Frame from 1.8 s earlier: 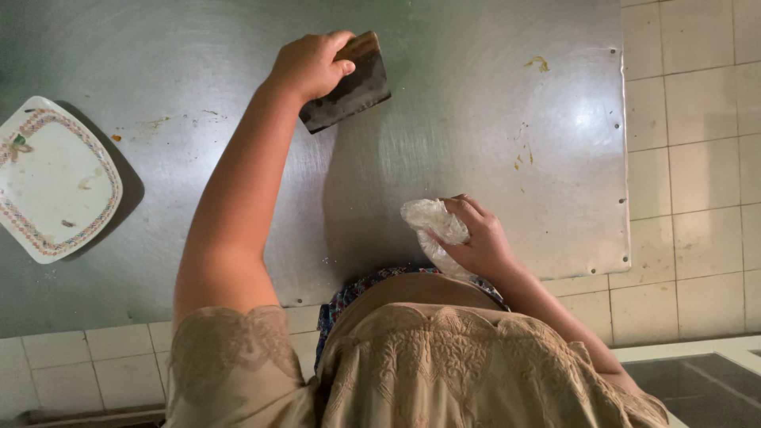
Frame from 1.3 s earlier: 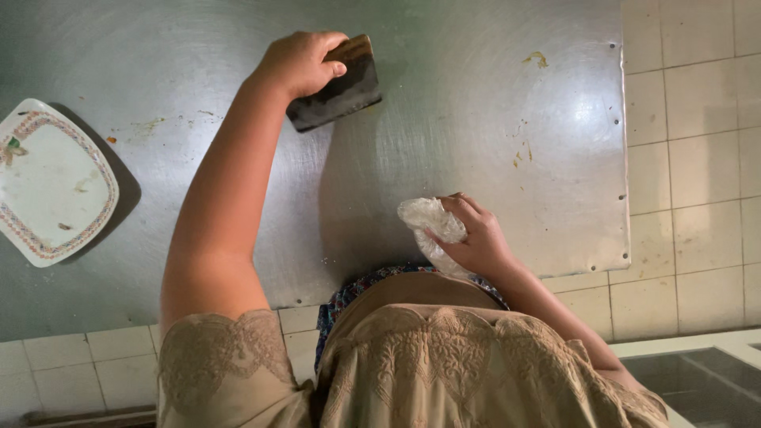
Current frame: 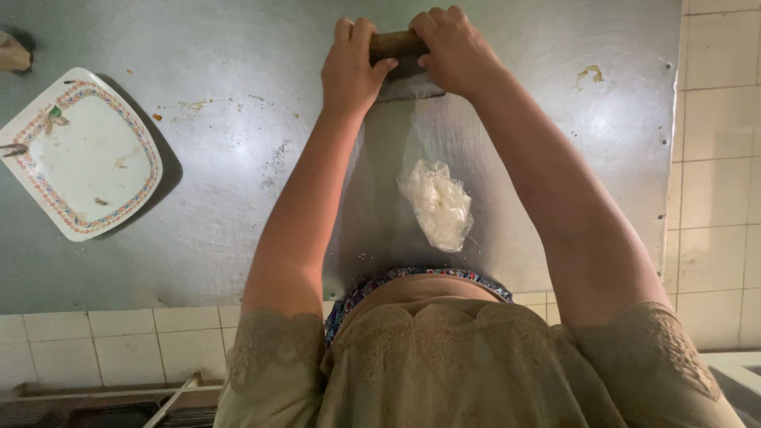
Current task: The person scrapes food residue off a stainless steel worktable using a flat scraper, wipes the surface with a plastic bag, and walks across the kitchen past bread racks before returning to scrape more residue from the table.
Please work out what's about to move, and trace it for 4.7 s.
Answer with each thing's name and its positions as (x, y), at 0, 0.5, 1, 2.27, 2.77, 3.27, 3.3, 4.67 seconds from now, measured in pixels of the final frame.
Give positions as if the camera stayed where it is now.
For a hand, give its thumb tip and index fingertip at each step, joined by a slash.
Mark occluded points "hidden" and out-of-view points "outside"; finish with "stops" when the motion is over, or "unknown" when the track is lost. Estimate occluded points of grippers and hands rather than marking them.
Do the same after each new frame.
metal scraper with wooden handle: (403, 65) (413, 147) (390, 105) (514, 119) (542, 107) (544, 107) (544, 106) (558, 95)
left hand: (396, 63)/(373, 37) (409, 142)/(388, 126) (381, 107)/(360, 83) (510, 108)/(493, 79) (543, 98)/(526, 80) (539, 99)/(525, 78) (539, 98)/(526, 77) (550, 93)/(543, 63)
right hand: (430, 73)/(425, 42) (428, 149)/(433, 119) (407, 114)/(410, 85) (528, 122)/(542, 78) (550, 118)/(569, 65) (550, 122)/(572, 68) (551, 121)/(572, 67) (558, 114)/(577, 69)

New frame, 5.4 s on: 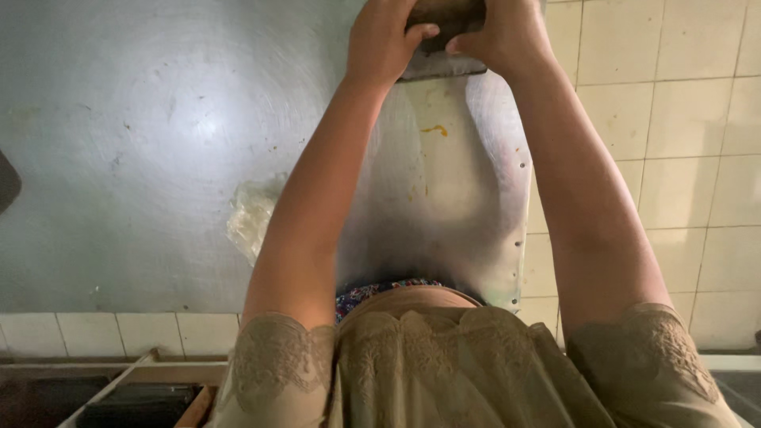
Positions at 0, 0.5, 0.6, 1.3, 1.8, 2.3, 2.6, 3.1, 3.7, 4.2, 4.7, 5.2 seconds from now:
metal scraper with wooden handle: (442, 34) (433, 85) (435, 72) (432, 97) (431, 143) (429, 137) (424, 153) (426, 165) (493, 205) (412, 183) (357, 165) (332, 128)
crumpled clear plastic bag: (253, 218) (253, 218) (253, 218) (253, 218) (253, 218) (253, 218) (253, 218) (253, 218) (260, 223) (224, 254) (185, 249) (185, 249)
left hand: (431, 40)/outside (430, 62)/(413, 29) (430, 57)/(414, 20) (432, 82)/(412, 54) (429, 134)/(411, 108) (425, 136)/(405, 114) (419, 149)/(398, 128) (419, 159)/(403, 138) (303, 223)/(270, 185) (238, 224)/(229, 195) (262, 196)/(246, 164) (298, 164)/(283, 122)
right hand: (447, 64)/(464, 11) (447, 86)/(460, 30) (448, 78)/(463, 26) (445, 108)/(464, 52) (444, 152)/(462, 106) (439, 155)/(458, 109) (435, 166)/(451, 122) (433, 172)/(455, 142) (501, 226)/(526, 216) (426, 202)/(448, 191) (372, 183)/(395, 169) (352, 144)/(371, 117)

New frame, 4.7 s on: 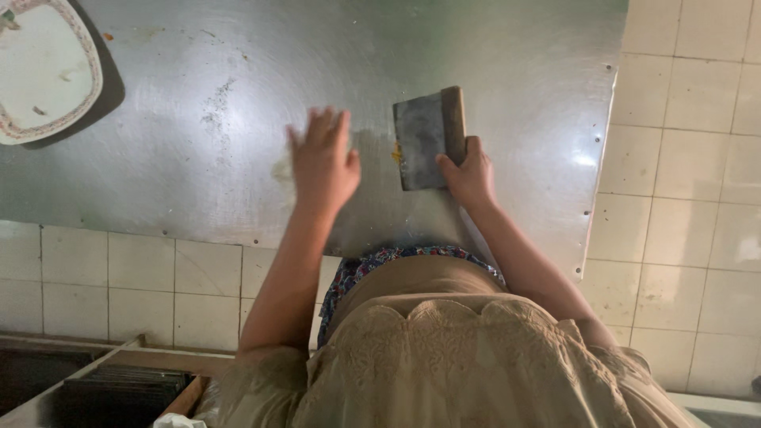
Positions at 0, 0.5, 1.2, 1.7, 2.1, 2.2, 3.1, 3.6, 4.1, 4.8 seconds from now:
metal scraper with wooden handle: (430, 139) (418, 96) (405, 112) (440, 158) (401, 144) (403, 147) (393, 147) (362, 167) (368, 170) (379, 180)
crumpled clear plastic bag: (285, 170) (285, 170) (285, 170) (285, 170) (285, 170) (285, 170) (266, 152) (163, 151) (299, 165) (659, 336)
left hand: (347, 148)/(344, 112) (374, 131)/(369, 88) (368, 168)/(350, 128) (389, 134)/(368, 106) (395, 150)/(373, 124) (366, 142)/(356, 113) (280, 173)/(262, 134) (190, 154)/(166, 127) (308, 169)/(305, 137) (621, 333)/(635, 300)
right hand: (444, 157)/(467, 147) (437, 113)/(457, 91) (433, 120)/(445, 97) (454, 172)/(476, 142) (413, 162)/(430, 134) (415, 159)/(425, 138) (411, 163)/(427, 136) (382, 183)/(397, 163) (383, 184)/(414, 167) (585, 324)/(645, 312)

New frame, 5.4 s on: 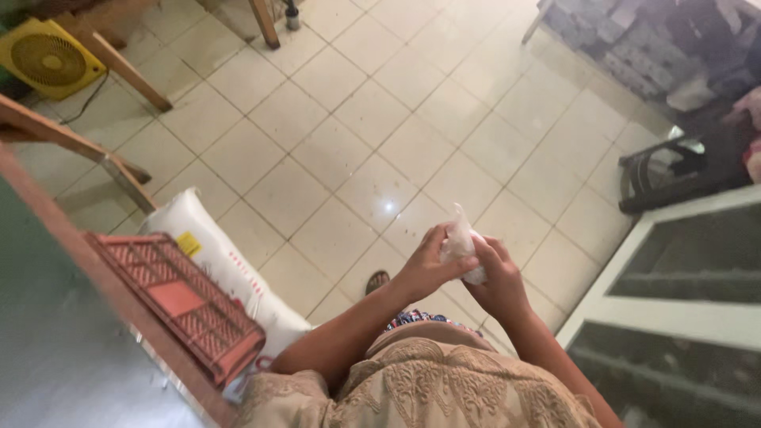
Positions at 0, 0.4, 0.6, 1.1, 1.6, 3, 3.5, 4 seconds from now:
crumpled clear plastic bag: (463, 246) (531, 105) (570, 24) outside outside outside hidden hidden
left hand: (473, 260)/(460, 223) (535, 113)/(526, 87) (571, 33)/(561, 7) outside outside outside outside outside
right hand: (460, 269)/(471, 235) (522, 133)/(541, 97) (561, 60)/(576, 16) outside outside outside outside outside

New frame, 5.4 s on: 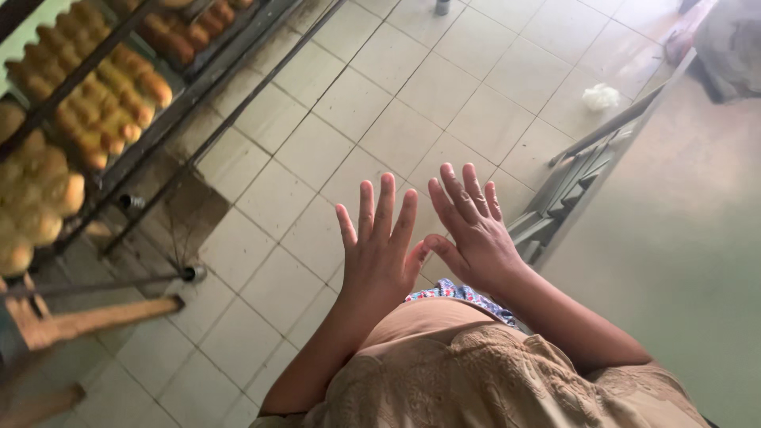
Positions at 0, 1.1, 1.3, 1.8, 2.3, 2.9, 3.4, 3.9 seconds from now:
crumpled clear plastic bag: (601, 97) hidden hidden hidden (628, 65) outside outside outside
left hand: (427, 243)/(407, 189) outside outside (667, 19)/(700, 10) (632, 76)/(654, 74) (673, 13)/(701, 13) outside outside
right hand: (425, 239)/(433, 180) outside outside (679, 7)/(697, 9) (626, 79)/(642, 68) (692, 28)/(709, 9) outside outside

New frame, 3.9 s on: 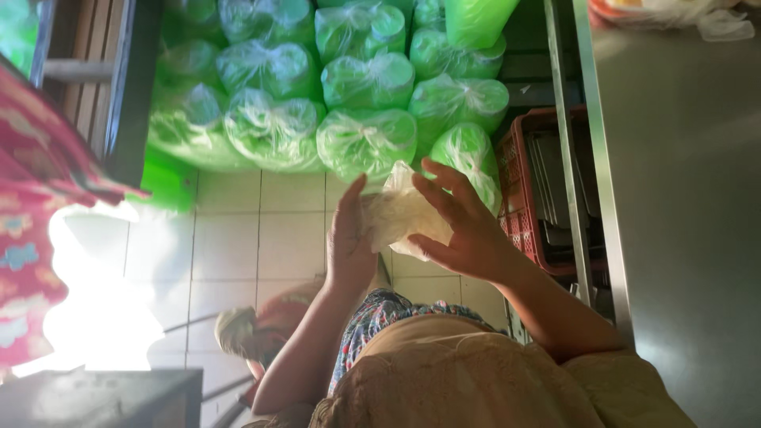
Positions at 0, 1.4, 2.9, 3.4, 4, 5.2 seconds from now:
left hand: (373, 236)/(366, 177) outside outside outside outside outside
right hand: (420, 240)/(416, 181) outside outside outside outside outside

